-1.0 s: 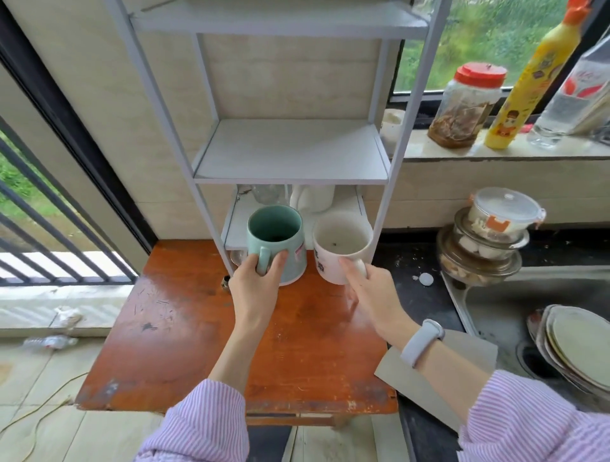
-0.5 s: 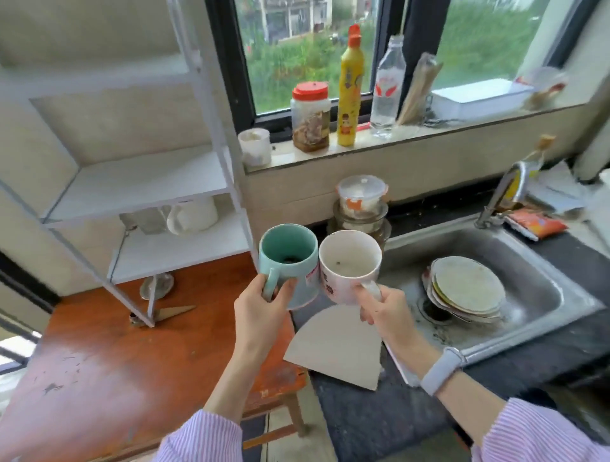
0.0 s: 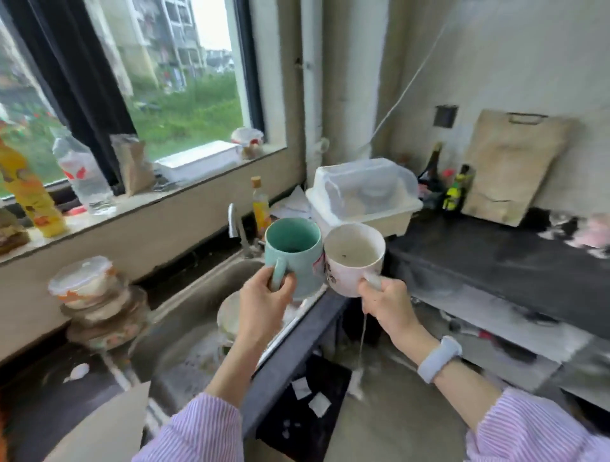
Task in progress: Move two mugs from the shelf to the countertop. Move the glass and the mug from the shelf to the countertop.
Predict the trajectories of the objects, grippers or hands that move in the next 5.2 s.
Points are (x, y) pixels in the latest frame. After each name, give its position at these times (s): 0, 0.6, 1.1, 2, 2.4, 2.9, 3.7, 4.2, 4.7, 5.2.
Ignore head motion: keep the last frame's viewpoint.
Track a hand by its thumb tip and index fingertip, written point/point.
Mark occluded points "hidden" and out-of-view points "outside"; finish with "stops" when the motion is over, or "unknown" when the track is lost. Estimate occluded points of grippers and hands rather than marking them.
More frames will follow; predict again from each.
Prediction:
mint green mug: (295, 255) (555, 204) outside outside outside outside outside stops
white mug with dark print: (354, 259) outside outside outside outside outside hidden hidden hidden hidden
left hand: (290, 274)/(286, 289) (545, 214)/(541, 220) outside outside outside outside (507, 201)/(494, 194) (369, 309)/(342, 303) outside outside
right hand: (359, 284)/(372, 303) outside outside outside outside outside (544, 200)/(528, 196) (394, 288)/(373, 284) outside outside

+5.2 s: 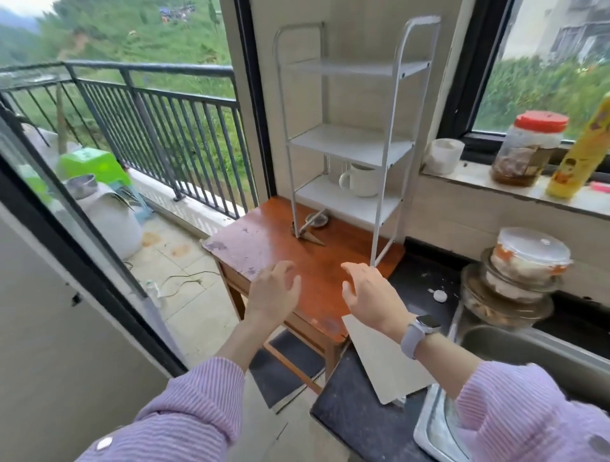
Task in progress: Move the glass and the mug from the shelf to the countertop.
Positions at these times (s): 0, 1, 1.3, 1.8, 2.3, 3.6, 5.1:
clear glass mug: (338, 170) (338, 170) (338, 170) (336, 171) (326, 182) hidden hidden
wide cream-white mug: (364, 179) (373, 183) (371, 189) (371, 194) (359, 219) hidden hidden
left hand: (297, 276)/(295, 264) (315, 202)/(315, 202) (332, 191)/(335, 179) (338, 179)/(341, 176) (328, 193)/(310, 196) unknown
right hand: (343, 282)/(341, 262) (340, 177)/(340, 184) (353, 184)/(350, 189) (354, 192)/(347, 194) (346, 209)/(343, 217) unknown

